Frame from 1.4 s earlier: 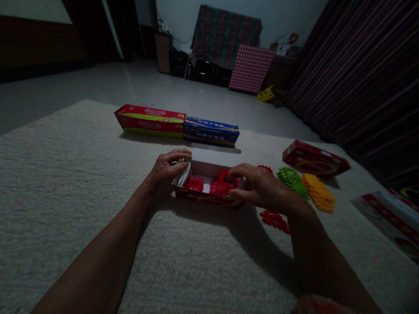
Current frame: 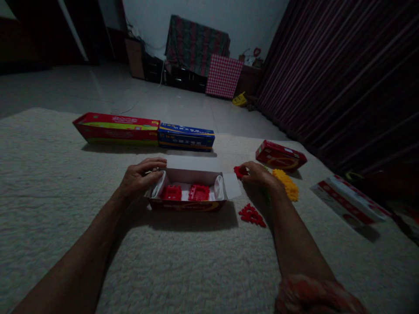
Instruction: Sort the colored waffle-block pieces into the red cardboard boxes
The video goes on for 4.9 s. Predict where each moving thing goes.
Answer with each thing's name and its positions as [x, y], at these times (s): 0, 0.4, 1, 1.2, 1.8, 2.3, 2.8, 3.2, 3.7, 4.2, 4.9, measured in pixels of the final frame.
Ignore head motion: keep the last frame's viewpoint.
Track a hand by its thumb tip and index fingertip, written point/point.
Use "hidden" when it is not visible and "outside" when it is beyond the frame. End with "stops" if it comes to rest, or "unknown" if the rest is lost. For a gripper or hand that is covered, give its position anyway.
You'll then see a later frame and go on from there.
red square waffle frame piece: [241, 172] [230, 162] [174, 183] [176, 183] [174, 191] stops
red square waffle frame piece: hidden hidden [238, 172] [238, 172] [238, 172] [238, 172] [241, 172] [236, 165] [202, 182] [198, 188] [197, 190]
right hand: [244, 178]/[240, 173] [232, 170]/[228, 161] [179, 193]/[177, 182] [180, 192]/[178, 181] [186, 183]/[183, 178] [247, 172]/[243, 164] [243, 177]/[239, 171] [235, 168]/[233, 157] [207, 192]/[203, 184] [208, 192]/[204, 183] [209, 181]/[201, 185]

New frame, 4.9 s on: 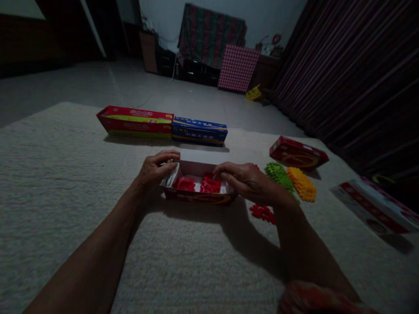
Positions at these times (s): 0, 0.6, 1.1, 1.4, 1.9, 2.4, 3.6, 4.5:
red solid square waffle piece: [256, 167] [256, 167] [257, 163] [257, 162] [258, 160] [197, 174] [187, 182] [187, 182]
right hand: [223, 174]/[215, 178] [213, 181]/[210, 187] [244, 159]/[235, 158] unknown

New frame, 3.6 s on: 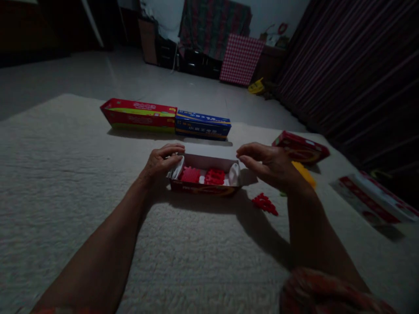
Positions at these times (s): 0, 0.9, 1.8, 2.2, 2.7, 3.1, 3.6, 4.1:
red triangular waffle piece: [264, 203] [265, 202] [221, 167] [216, 175] stops
red triangular waffle piece: hidden hidden [267, 201] [267, 201] [267, 201] [267, 201] [266, 201] [280, 176]
right hand: [242, 157]/[237, 157] [269, 210]/[267, 206] [222, 172]/[219, 165] [219, 178]/[214, 174] [227, 172]/[223, 167] [267, 188]/[264, 183] [265, 204]/[262, 204] [275, 179]/[276, 176]

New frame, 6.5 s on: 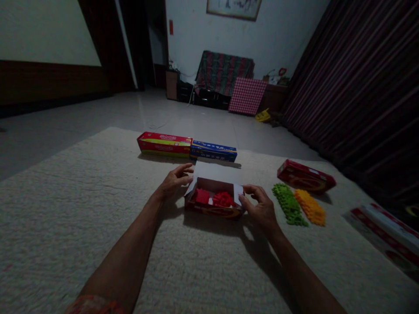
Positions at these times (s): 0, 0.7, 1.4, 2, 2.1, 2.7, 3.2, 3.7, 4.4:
left hand: [193, 179]/[192, 166] [195, 180]/[196, 173] [190, 182]/[196, 175] [192, 191]/[197, 183] [192, 191]/[196, 184] [191, 190]/[196, 182] [189, 193]/[195, 183] [194, 188]/[196, 185] [187, 177]/[189, 174]
right hand: [241, 195]/[243, 190] [239, 197]/[244, 177] [240, 194]/[240, 192] [239, 198]/[238, 194] [239, 198]/[238, 194] [237, 199]/[230, 191] [235, 206]/[228, 193] [226, 211]/[220, 198] [221, 209]/[215, 193]

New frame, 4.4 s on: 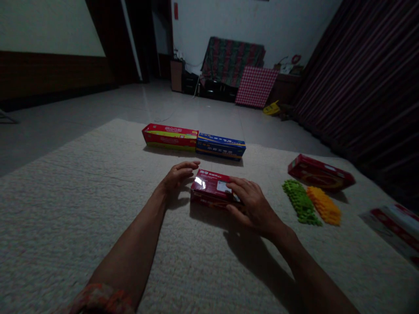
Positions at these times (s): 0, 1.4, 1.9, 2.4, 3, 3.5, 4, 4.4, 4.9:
red cardboard box with white lining: [219, 190] [275, 152] [265, 155] stops
red cardboard box: [321, 174] [321, 174] [321, 174] [321, 174] [336, 175] [345, 172] [318, 219] [282, 268] [273, 251]
left hand: [194, 171]/[196, 168] [198, 173]/[196, 170] [197, 174]/[196, 171] [199, 177]/[196, 173] [197, 177]/[194, 173] [219, 180]/[220, 179] [216, 171]/[213, 168] [220, 208]/[218, 192] [218, 210]/[219, 188]
right hand: [229, 205]/[223, 188] [271, 160]/[270, 143] [262, 161]/[260, 145] [268, 159]/[265, 144] [306, 178]/[312, 164] [311, 172]/[324, 159] [252, 197]/[251, 172] [239, 213]/[234, 191] [255, 213]/[251, 187]

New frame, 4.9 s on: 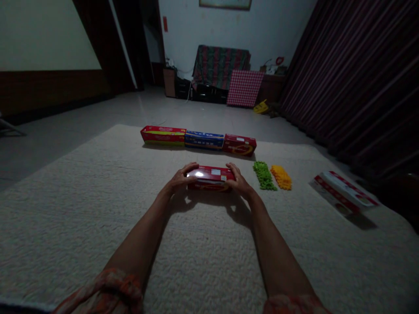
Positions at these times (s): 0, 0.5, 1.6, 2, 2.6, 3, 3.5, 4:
left hand: [197, 179]/[199, 167] [197, 177]/[202, 164] [198, 176]/[202, 164] [198, 176]/[204, 163] [198, 177]/[203, 161] [202, 169]/[197, 149] [199, 170]/[205, 164] [192, 167]/[202, 166]
right hand: [225, 182]/[224, 165] [226, 180]/[220, 168] [224, 176]/[221, 175] [223, 172]/[220, 174] [228, 164]/[228, 162] [231, 155]/[232, 153] [231, 164]/[232, 156] [226, 180]/[223, 170]

